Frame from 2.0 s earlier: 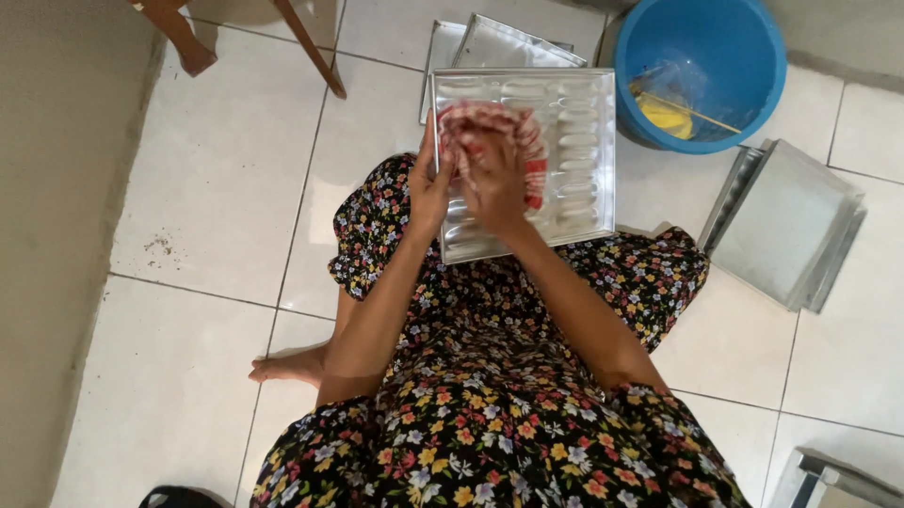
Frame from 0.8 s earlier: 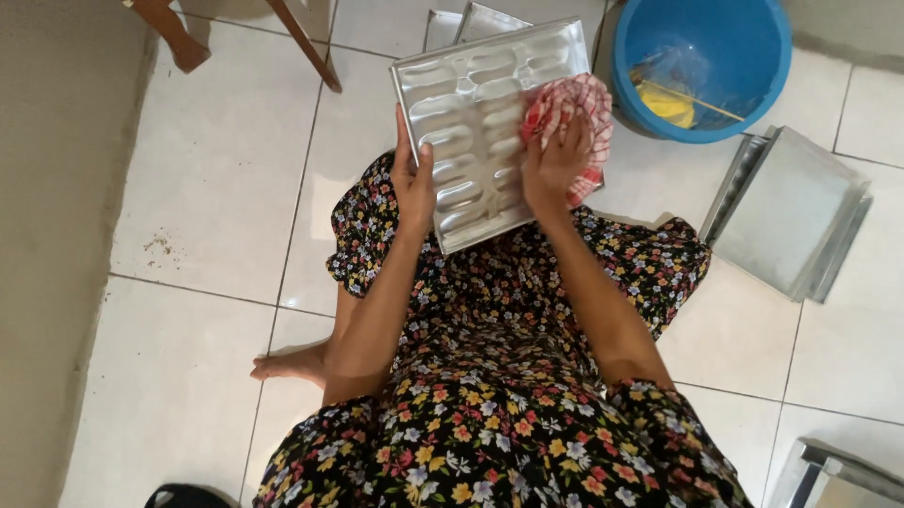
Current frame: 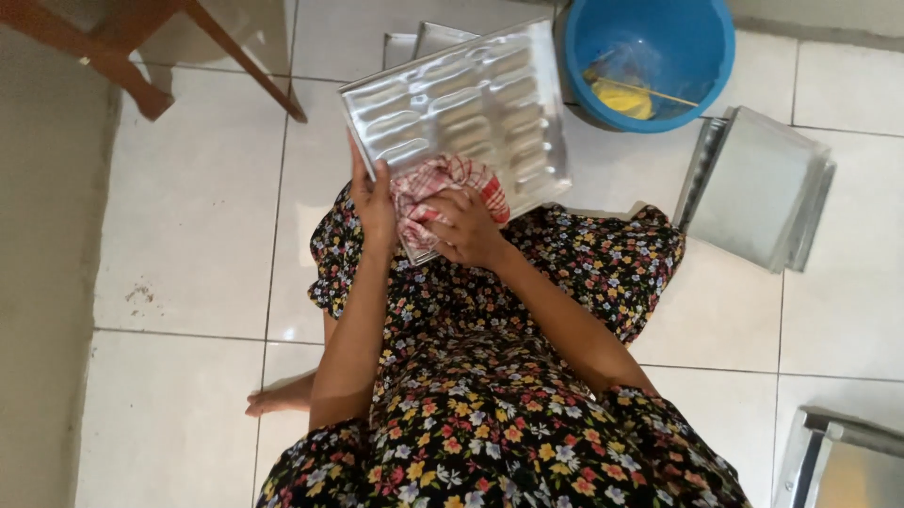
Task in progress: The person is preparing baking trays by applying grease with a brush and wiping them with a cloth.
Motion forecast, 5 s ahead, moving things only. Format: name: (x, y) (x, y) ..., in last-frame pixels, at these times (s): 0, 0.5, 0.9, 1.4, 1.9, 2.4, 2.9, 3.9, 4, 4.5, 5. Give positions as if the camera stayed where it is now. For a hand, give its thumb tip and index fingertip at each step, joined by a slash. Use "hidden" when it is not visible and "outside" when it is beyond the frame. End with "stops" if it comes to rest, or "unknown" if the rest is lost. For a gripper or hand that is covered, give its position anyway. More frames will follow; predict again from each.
metal baking tray with oval molds: (459, 133) (431, 169) (443, 165) (464, 179) (471, 181) (479, 180) (484, 177) (495, 187) stops
red and white checked cloth: (446, 196) (684, 212) (678, 244) (664, 266) stops
thin wooden-handled brush: (646, 90) (646, 90) (646, 90) (650, 94) (646, 101) (499, 168) (430, 163) (445, 258) (435, 214) (455, 281) (430, 231)
left hand: (383, 158)/(352, 131) (345, 188)/(326, 174) (361, 179)/(341, 163) (385, 175)/(365, 155) (394, 180)/(370, 158) (405, 174)/(379, 150) (400, 179)/(390, 154) (410, 182)/(406, 158) (411, 185)/(407, 160) (412, 179)/(407, 156) (415, 187)/(404, 164)
right hand: (429, 241)/(426, 223) (672, 223)/(679, 222) (635, 256)/(649, 243) (662, 126)/(663, 114) (677, 113)/(663, 105) (533, 204)/(523, 187) (462, 198)/(446, 174) (458, 269)/(442, 262) (441, 226)/(430, 216) (466, 291)/(450, 284) (435, 245)/(429, 235)

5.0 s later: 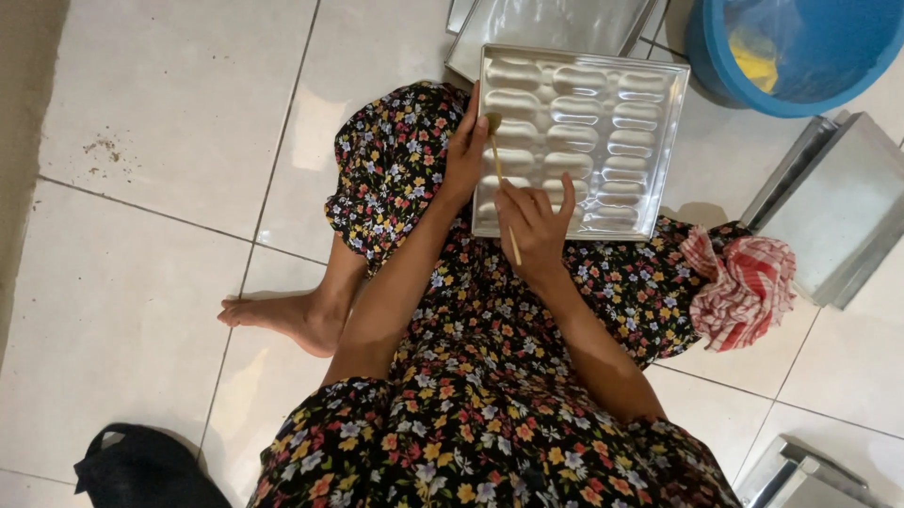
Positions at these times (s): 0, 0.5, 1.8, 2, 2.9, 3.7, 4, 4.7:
thin wooden-handled brush: (504, 190) (516, 238) (535, 142) (540, 240) (550, 116) (632, 135) (510, 140) (514, 231)
right hand: (500, 203)/(497, 191) (510, 249)/(506, 234) (527, 148)/(526, 134) (535, 241)/(527, 236) (540, 116)/(539, 105) (627, 134)/(623, 123) (504, 138)/(501, 131) (515, 222)/(499, 211)

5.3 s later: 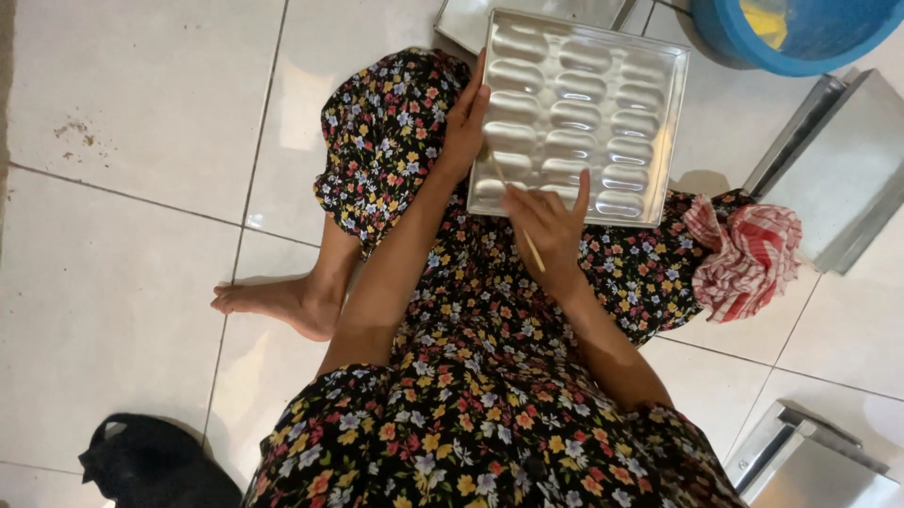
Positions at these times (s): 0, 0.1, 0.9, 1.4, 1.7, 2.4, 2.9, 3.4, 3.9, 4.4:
thin wooden-handled brush: (513, 206) (519, 145) (536, 118) (550, 147) (548, 219) (561, 205) (568, 101) (547, 240) (558, 234) (550, 187)
right hand: (511, 205)/(499, 193) (516, 146)/(511, 136) (528, 122)/(530, 105) (543, 151)/(544, 130) (542, 211)/(537, 201) (553, 203)/(546, 193) (560, 103)/(557, 88) (534, 245)/(532, 237) (548, 235)/(546, 225) (546, 188)/(539, 176)

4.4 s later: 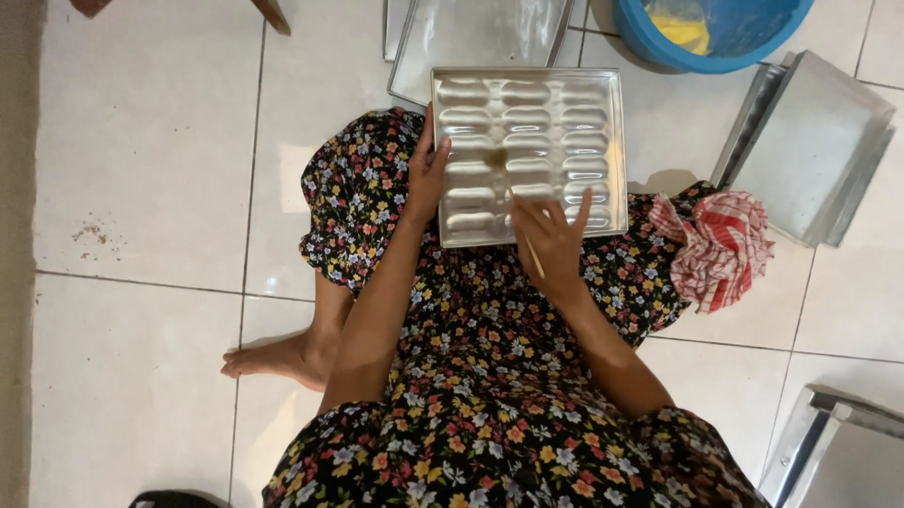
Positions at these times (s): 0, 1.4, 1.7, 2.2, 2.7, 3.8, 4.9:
thin wooden-handled brush: (518, 214) (573, 143) (548, 142) (541, 251) (543, 257) (567, 191) (577, 199)
right hand: (515, 215)/(507, 206) (572, 146)/(565, 132) (552, 150)/(543, 132) (538, 251)/(533, 238) (538, 261)/(532, 244) (553, 192)/(553, 174) (560, 193)/(558, 177)

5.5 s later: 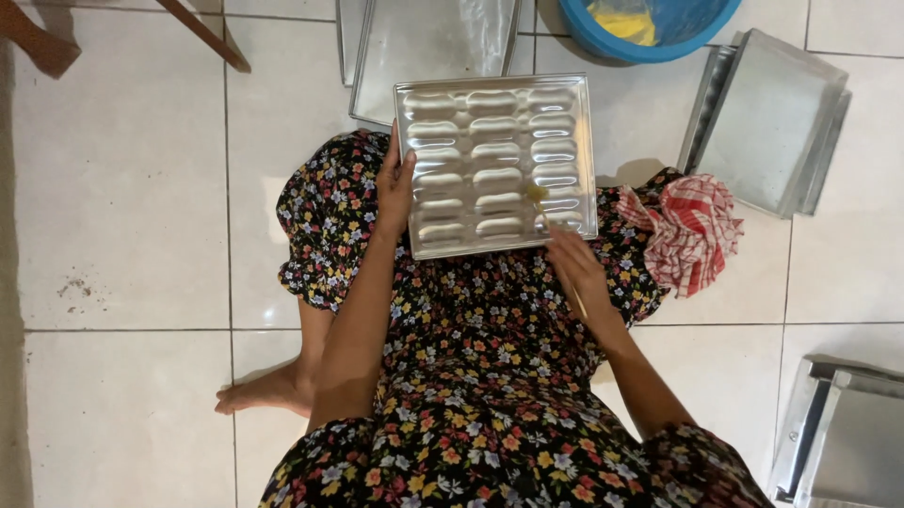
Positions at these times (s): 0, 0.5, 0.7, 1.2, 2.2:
thin wooden-handled brush: (559, 253) (569, 270) (573, 247) (567, 274) (567, 185)
right hand: (549, 255)/(544, 241) (557, 270)/(553, 256) (562, 245)/(559, 234) (560, 275)/(554, 262) (552, 181)/(548, 173)

